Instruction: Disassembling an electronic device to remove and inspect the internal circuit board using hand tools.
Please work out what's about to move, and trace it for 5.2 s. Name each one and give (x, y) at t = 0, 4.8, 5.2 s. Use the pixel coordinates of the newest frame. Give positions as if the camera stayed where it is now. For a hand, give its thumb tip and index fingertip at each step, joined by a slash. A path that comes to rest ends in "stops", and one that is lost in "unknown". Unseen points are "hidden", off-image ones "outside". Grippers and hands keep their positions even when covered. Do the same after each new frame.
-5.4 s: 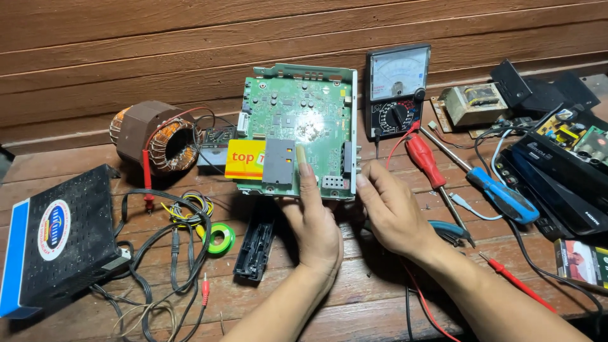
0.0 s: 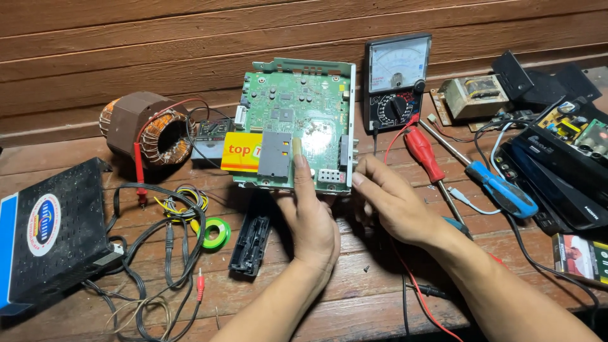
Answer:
green circuit board with yellow card: (295, 131) (281, 129) (290, 132)
vented metal chassis tray: (300, 126) (286, 125) (295, 127)
left hand: (298, 138)/(290, 143) (286, 138)/(282, 149) (291, 139)/(287, 151)
right hand: (355, 178)/(352, 184) (381, 146)/(369, 164) (394, 143)/(366, 154)

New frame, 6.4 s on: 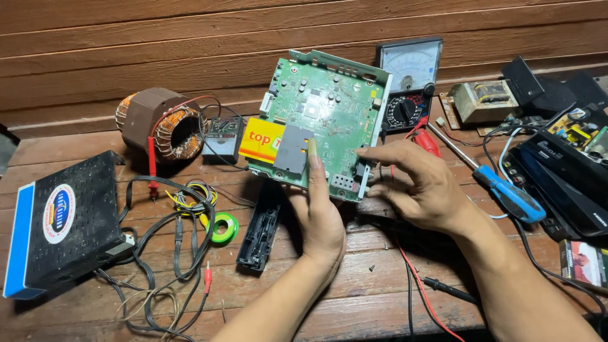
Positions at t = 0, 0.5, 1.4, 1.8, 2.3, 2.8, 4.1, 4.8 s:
green circuit board with yellow card: (316, 128) (344, 118) (350, 126) (344, 128) (285, 105) (241, 97) (282, 132) (298, 99)
vented metal chassis tray: (323, 125) (355, 119) (364, 124) (366, 125) (401, 107) (423, 90) (361, 148) (346, 170)
left hand: (318, 159)/(299, 142) (351, 186)/(343, 168) (319, 141)/(284, 124) (303, 135)/(282, 131) (236, 122)/(220, 120) (195, 122)/(183, 122) (288, 133)/(274, 119) (272, 137)/(276, 127)
right hand: (366, 189)/(363, 150) (394, 151)/(371, 147) (414, 138)/(404, 135) (415, 139)/(405, 141) (443, 117)/(428, 125) (482, 105)/(461, 114) (427, 132)/(395, 134) (407, 142)/(374, 145)

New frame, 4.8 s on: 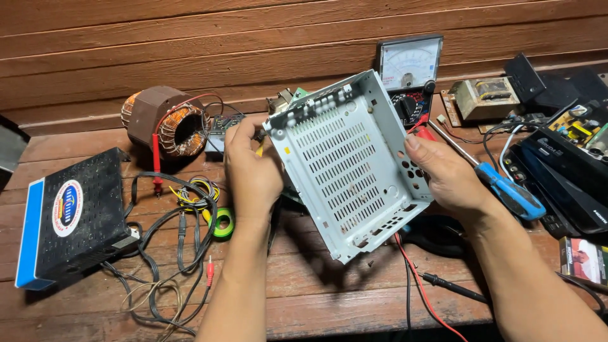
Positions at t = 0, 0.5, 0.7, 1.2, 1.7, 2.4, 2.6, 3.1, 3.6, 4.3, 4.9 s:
green circuit board with yellow card: (298, 97) (306, 109) (306, 109) (306, 109) (306, 109) (306, 109) (306, 109) (306, 109) (306, 109) (306, 109) (311, 142)
vented metal chassis tray: (346, 167) (368, 185) (373, 183) (379, 126) (366, 161) (349, 136) (346, 136) (351, 137) (350, 138) (448, 92) (441, 93)
left hand: (272, 134)/(277, 124) (274, 117)/(311, 107) (315, 136)/(327, 123) (304, 129)/(303, 105) (286, 118)/(298, 109) (253, 122)/(264, 105) (252, 123)/(257, 99) (255, 123)/(265, 100) (255, 122)/(269, 111) (340, 157)/(342, 139) (366, 194)/(349, 189)
right hand: (406, 139)/(373, 143) (423, 141)/(396, 146) (426, 128)/(407, 142) (450, 115)/(417, 108) (437, 122)/(409, 108) (468, 109)/(424, 114) (446, 121)/(421, 119) (444, 124)/(425, 121) (444, 125)/(427, 120) (527, 83)/(498, 81) (523, 84)/(497, 75)

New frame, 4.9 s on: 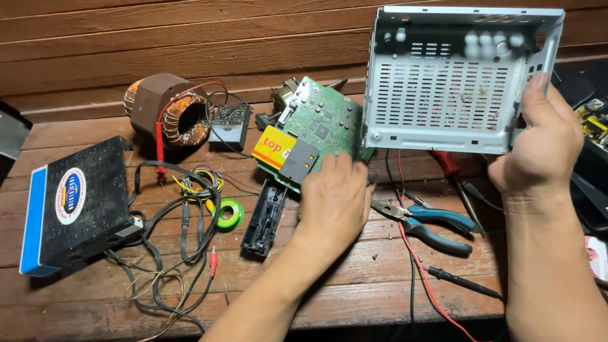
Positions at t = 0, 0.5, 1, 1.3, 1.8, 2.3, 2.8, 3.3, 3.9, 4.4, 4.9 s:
green circuit board with yellow card: (316, 133) (281, 72) (191, 76) (120, 82) (322, 71) (373, 86) (408, 111) (423, 97) (397, 95) (346, 88) (342, 95)
vented metal chassis tray: (454, 84) (475, 79) (384, 126) (357, 141) (282, 185) (262, 188) stops
left hand: (372, 187)/(355, 182) (312, 122)/(290, 141) (142, 140)/(130, 95) (151, 181)/(96, 167) (252, 123)/(282, 92) (289, 126)/(311, 100) (309, 124)/(353, 120) (325, 129)/(310, 86) (340, 128)/(312, 92) (288, 113)/(264, 93) (286, 116)/(263, 101)
right hand: (540, 75)/(512, 66) (561, 72)/(521, 48) (455, 108)/(438, 92) (422, 128)/(405, 117) (351, 193)/(350, 191) (355, 156)/(336, 165) (480, 117)/(442, 92) (478, 107)/(463, 75) (448, 113)/(433, 83) (410, 132)/(394, 136) (403, 132)/(396, 138)

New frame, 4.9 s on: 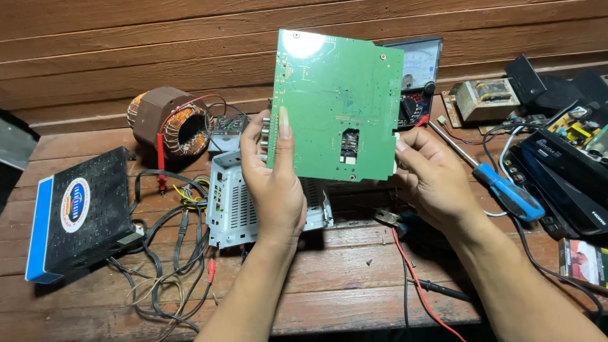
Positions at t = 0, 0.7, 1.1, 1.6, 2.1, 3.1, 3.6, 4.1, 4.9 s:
green circuit board with yellow card: (334, 106) (342, 110) (342, 114) (342, 100) (342, 105) (344, 119) (344, 111) (346, 108) (382, 96)
left hand: (280, 128)/(259, 113) (289, 131)/(267, 116) (285, 132)/(266, 120) (279, 127)/(259, 109) (283, 129)/(264, 111) (281, 128)/(275, 123) (267, 123)/(268, 118) (270, 126)/(263, 116) (294, 139)/(288, 94)
right hand: (393, 141)/(388, 146) (407, 143)/(398, 153) (411, 144)/(400, 155) (402, 141)/(393, 151) (400, 146)/(394, 154) (397, 149)/(392, 161) (399, 151)/(393, 159) (403, 144)/(396, 154) (440, 126)/(432, 134)

